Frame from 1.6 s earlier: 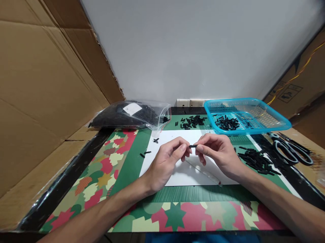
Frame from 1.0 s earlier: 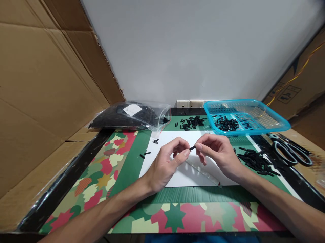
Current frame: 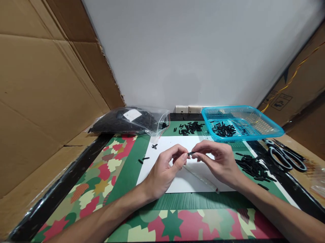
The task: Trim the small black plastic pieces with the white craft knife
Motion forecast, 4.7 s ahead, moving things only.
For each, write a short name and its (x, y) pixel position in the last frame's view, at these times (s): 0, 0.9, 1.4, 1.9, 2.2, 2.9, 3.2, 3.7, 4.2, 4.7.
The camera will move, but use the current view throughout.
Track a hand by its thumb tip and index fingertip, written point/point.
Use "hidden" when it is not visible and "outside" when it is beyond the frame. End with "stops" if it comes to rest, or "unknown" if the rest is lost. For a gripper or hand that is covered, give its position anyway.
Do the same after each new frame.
white craft knife: (201, 178) (201, 178) (201, 178) (201, 178) (191, 171) (204, 180) (192, 172) (225, 155) (228, 163) (230, 165)
small black plastic piece: hidden hidden (180, 149) (182, 148) (182, 144) (181, 142) (178, 144) (178, 142) (180, 146) (183, 149)
left hand: (189, 153)/(189, 161) (178, 152)/(182, 154) (177, 146)/(178, 153) (181, 146)/(180, 158) (181, 145)/(184, 154) (179, 143)/(186, 148) (176, 144)/(182, 151) (177, 140)/(185, 148) (179, 145)/(183, 155) (181, 148)/(184, 158)
right hand: (192, 153)/(192, 155) (186, 133)/(186, 138) (184, 149)/(181, 152) (187, 155)/(192, 157) (189, 168)/(191, 170) (197, 168)/(188, 172) (194, 162)/(185, 161) (200, 144)/(199, 147) (196, 154)/(197, 153) (195, 157)/(198, 158)

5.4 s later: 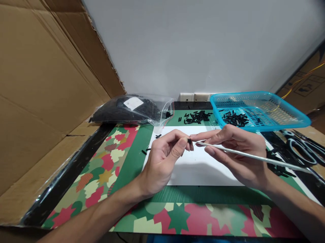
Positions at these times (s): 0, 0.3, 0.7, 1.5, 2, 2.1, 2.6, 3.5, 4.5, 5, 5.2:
white craft knife: (249, 156) (249, 154) (238, 186) (219, 158) (212, 165) (212, 166) (205, 171) stops
small black plastic piece: (189, 141) (190, 145) (190, 145) (194, 146) (193, 148) (193, 147) (192, 144) (195, 144) (196, 147) (196, 143) (194, 143)
left hand: (189, 139)/(191, 151) (189, 140)/(186, 158) (192, 139)/(186, 155) (193, 141)/(187, 158) (193, 144)/(189, 159) (192, 143)/(188, 158) (192, 142)/(190, 152) (193, 144)/(191, 152) (193, 147)/(194, 154) (189, 144)/(191, 151) (189, 145)/(193, 148)
right hand: (205, 148)/(210, 150) (205, 153)/(211, 155) (206, 158)/(204, 172) (203, 139)/(202, 144) (198, 147)/(199, 151) (197, 149)/(199, 152) (199, 142)/(194, 142) (196, 149)/(195, 148) (198, 151)/(198, 148) (198, 149)/(197, 148) (199, 145)/(197, 147)

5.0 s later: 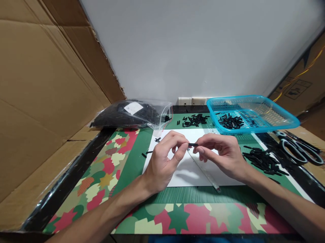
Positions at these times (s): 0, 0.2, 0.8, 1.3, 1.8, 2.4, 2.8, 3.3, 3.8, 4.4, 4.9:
left hand: (187, 146)/(189, 152) (187, 146)/(190, 149) (187, 144)/(189, 156) (186, 142)/(189, 155) (186, 151)/(194, 154) (184, 155)/(191, 157) (189, 147)/(190, 149) (192, 145)/(189, 150) stops
right hand: (195, 150)/(194, 149) (196, 146)/(194, 149) (195, 146)/(194, 148) (195, 143)/(193, 147) (227, 114)/(220, 114) (189, 122)/(188, 126) (189, 150)/(188, 152) (194, 146)/(193, 145) (195, 146)/(193, 144) (196, 147)/(196, 138) (195, 148)/(195, 146)

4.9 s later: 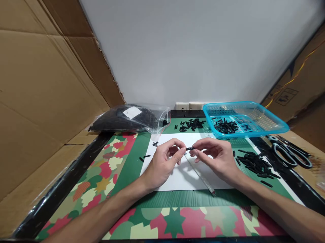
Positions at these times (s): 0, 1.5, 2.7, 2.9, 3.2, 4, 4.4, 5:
right hand: (192, 152)/(192, 150) (193, 152)/(195, 149) (193, 154)/(198, 145) (192, 154)/(197, 146) (192, 154)/(197, 145) (193, 153)/(198, 145) (193, 153)/(195, 147) (195, 149)/(195, 149)

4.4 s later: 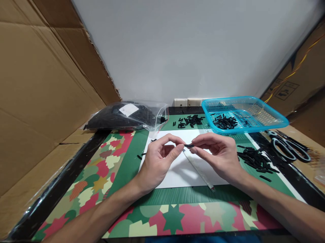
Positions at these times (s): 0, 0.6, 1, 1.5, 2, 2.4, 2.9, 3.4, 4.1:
small black plastic piece: (188, 146) (189, 146) (185, 150) (203, 131) (188, 149) (189, 149) hidden hidden hidden
left hand: (186, 145)/(184, 147) (186, 146)/(185, 148) (182, 144)/(182, 149) (184, 141)/(185, 145) (184, 145)/(184, 155) (185, 144)/(185, 155) (179, 140)/(182, 142) (195, 121)/(183, 109) (205, 120)/(205, 115)
right hand: (191, 150)/(193, 144) (193, 146)/(193, 146) (187, 146)/(188, 154) (202, 131)/(205, 130) (193, 151)/(189, 152) (194, 150)/(187, 149) (223, 118)/(215, 118) (227, 114)/(221, 111) (226, 115)/(218, 116)

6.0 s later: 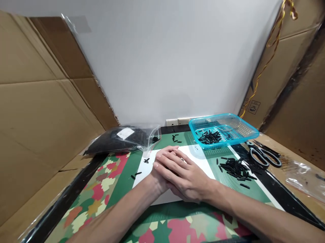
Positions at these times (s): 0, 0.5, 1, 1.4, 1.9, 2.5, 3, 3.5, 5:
handful of black plastic pieces: hidden (162, 175) (158, 174) (154, 162) (156, 167) (159, 171) (161, 175) (162, 177) (160, 175)
small black plastic piece: hidden (186, 204) (186, 204) (186, 204) (183, 198) (180, 189) (176, 165) stops
left hand: (183, 158)/(183, 154) (162, 154)/(168, 154) unknown
right hand: (167, 184)/(155, 167) (164, 173)/(153, 161) (166, 176)/(152, 166) (184, 214)/(187, 200) (188, 213)/(187, 208) (180, 189)/(180, 192) (178, 170)/(178, 166) (178, 166)/(180, 163) (179, 165)/(177, 157)

